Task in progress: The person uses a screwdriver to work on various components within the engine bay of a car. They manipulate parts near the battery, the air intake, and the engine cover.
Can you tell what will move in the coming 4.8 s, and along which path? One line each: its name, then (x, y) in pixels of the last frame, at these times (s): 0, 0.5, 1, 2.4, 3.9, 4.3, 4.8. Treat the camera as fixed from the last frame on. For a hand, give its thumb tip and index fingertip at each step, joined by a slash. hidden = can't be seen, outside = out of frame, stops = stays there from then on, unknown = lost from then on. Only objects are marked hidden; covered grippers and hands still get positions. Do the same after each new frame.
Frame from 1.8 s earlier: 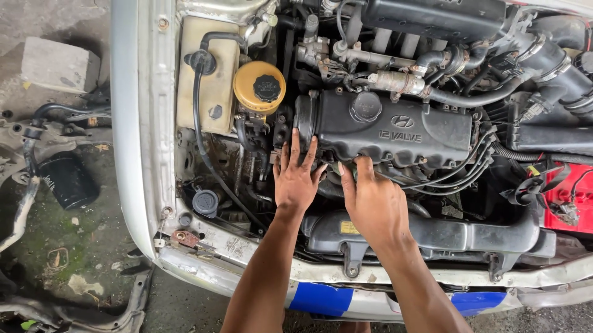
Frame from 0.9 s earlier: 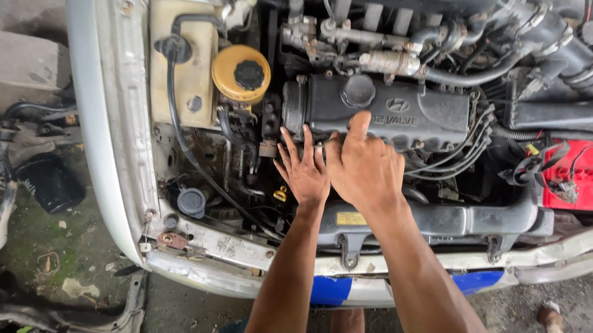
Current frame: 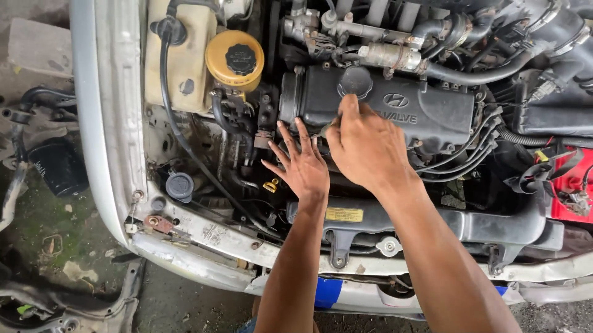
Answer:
left hand: (314, 140)/(297, 119) (314, 144)/(298, 121) (312, 144)/(297, 120) (311, 144)/(293, 120) (319, 141)/(297, 117) (325, 147)/(297, 123) (328, 147)/(297, 123)
right hand: (331, 125)/(341, 116) (330, 136)/(352, 123) (327, 138)/(356, 128) (319, 130)/(342, 120) (318, 119)/(338, 117) (320, 124)/(337, 118) (321, 120)/(345, 122)

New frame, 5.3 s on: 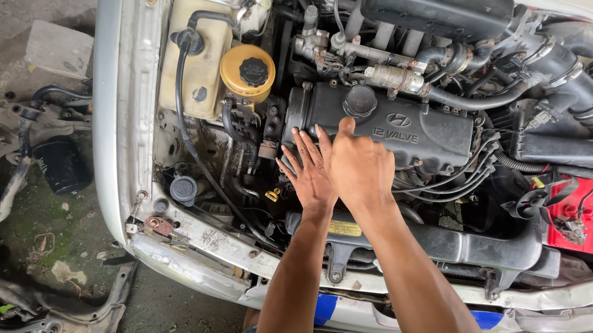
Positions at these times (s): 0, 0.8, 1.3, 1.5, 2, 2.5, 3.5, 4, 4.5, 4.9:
green-handled screwdriver: hidden (348, 148) (287, 105) (278, 104) (271, 97) (263, 83) (268, 73) hidden hidden hidden
left hand: (330, 160)/(304, 133) (330, 152)/(305, 129) (283, 126)/(272, 99) (280, 120)/(279, 102) (271, 119)/(266, 91) (279, 105)/(274, 92) (278, 103)/(275, 103) (277, 110)/(277, 113) (275, 115)/(278, 121) (277, 113)/(280, 124)
right hand: (316, 135)/(348, 135) (326, 142)/(347, 142) (284, 97)/(298, 102) (276, 97)/(290, 100) (267, 93)/(283, 97) (265, 73)/(276, 76) (274, 50)/(297, 58) (256, 55)/(279, 58) (261, 72)/(280, 66) (263, 58)/(282, 59)

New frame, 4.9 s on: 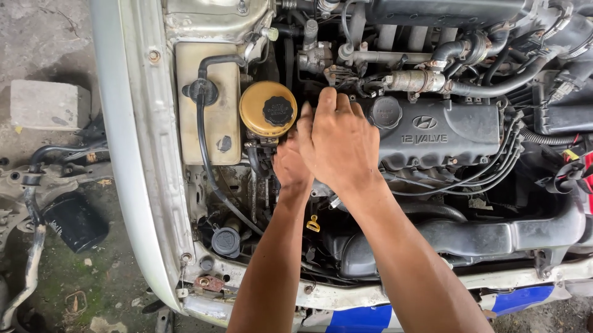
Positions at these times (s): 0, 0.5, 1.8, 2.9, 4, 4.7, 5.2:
green-handled screwdriver: hidden hidden (362, 123) (400, 41) (403, 8) (400, 6) outside
left hand: (298, 139)/(301, 148) (304, 142)/(299, 139) (313, 134)/(307, 123) (354, 69)/(342, 67) stops
right hand: (306, 111)/(323, 106) (316, 115)/(332, 107) (367, 124)/(376, 115) (392, 37)/(408, 35) (405, 5)/outside (405, 7)/outside (425, 0)/outside

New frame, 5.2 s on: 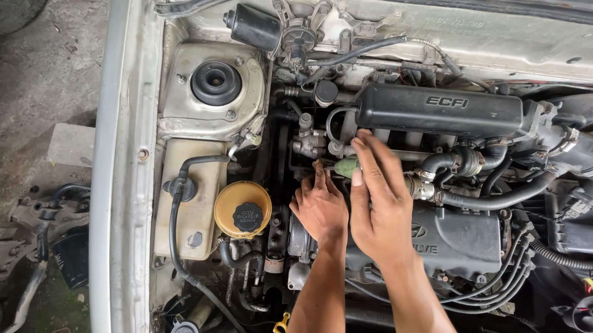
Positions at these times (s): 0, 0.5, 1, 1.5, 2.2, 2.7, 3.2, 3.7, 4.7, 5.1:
green-handled screwdriver: (346, 167) (336, 172) (345, 167) (330, 169) (355, 150) (349, 154) (338, 152) (330, 146) stops
left hand: (326, 175)/(321, 165) (329, 176)/(320, 164) (325, 176)/(320, 164) (331, 177)/(318, 166) (326, 173)/(313, 160) (326, 172)/(318, 158) (327, 180)/(320, 160) (328, 189)/(321, 169) (325, 181)/(318, 160) (326, 182)/(318, 160)
right hand: (360, 170)/(351, 141) (341, 173)/(337, 157) (357, 169)/(356, 143) (336, 177)/(325, 152) (361, 153)/(366, 129) (354, 158)/(360, 135) (328, 156)/(335, 132) (335, 140)/(328, 119) (340, 139)/(329, 115) (335, 147)/(327, 126)

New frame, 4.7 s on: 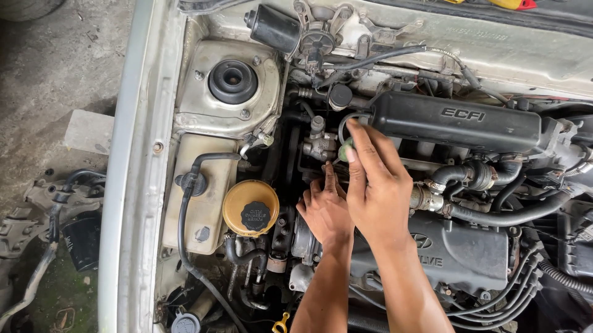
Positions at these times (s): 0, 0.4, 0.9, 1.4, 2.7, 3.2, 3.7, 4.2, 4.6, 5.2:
green-handled screwdriver: (346, 152) (346, 151) (372, 154) (363, 153) (359, 156) (363, 156) (349, 151) (335, 150) (338, 154) (342, 151)
right hand: (355, 147)/(346, 122) (348, 154)/(343, 133) (373, 150)/(380, 126) (349, 158)/(362, 132) (360, 152)/(367, 132) (365, 150)/(379, 133) (344, 151)/(350, 133) (344, 146)/(332, 119) (350, 147)/(341, 123) (348, 145)/(350, 116)

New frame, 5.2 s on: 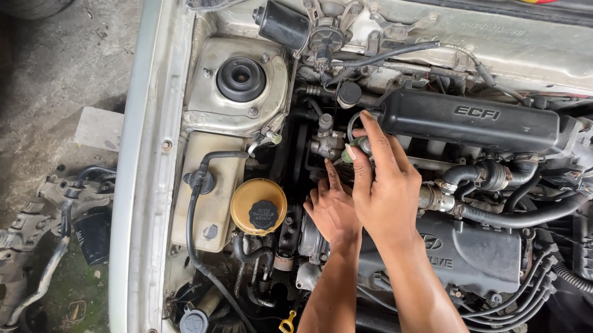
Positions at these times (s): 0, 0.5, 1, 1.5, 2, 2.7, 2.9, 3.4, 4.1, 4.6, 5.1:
green-handled screwdriver: (352, 152) (345, 151) (355, 151) (354, 155) (350, 168) (355, 170) (362, 173) (457, 166) (450, 163) (441, 153) (452, 154)
left hand: (344, 188)/(325, 162) (346, 190)/(325, 161) (346, 190)/(326, 162) (344, 191)/(326, 161) (345, 191)/(327, 162) (350, 179)/(327, 163) (352, 179)/(329, 161) (350, 179)/(340, 167) (410, 186)/(387, 154) (417, 192)/(407, 156) (414, 191)/(406, 150)
right hand: (358, 146)/(361, 116) (346, 154)/(342, 129) (357, 153)/(361, 125) (366, 154)/(361, 121) (350, 168)/(352, 143) (351, 177)/(364, 147) (357, 182)/(367, 158) (463, 170)/(484, 156) (449, 167)/(461, 148) (440, 152)/(450, 130) (448, 157)/(459, 121)

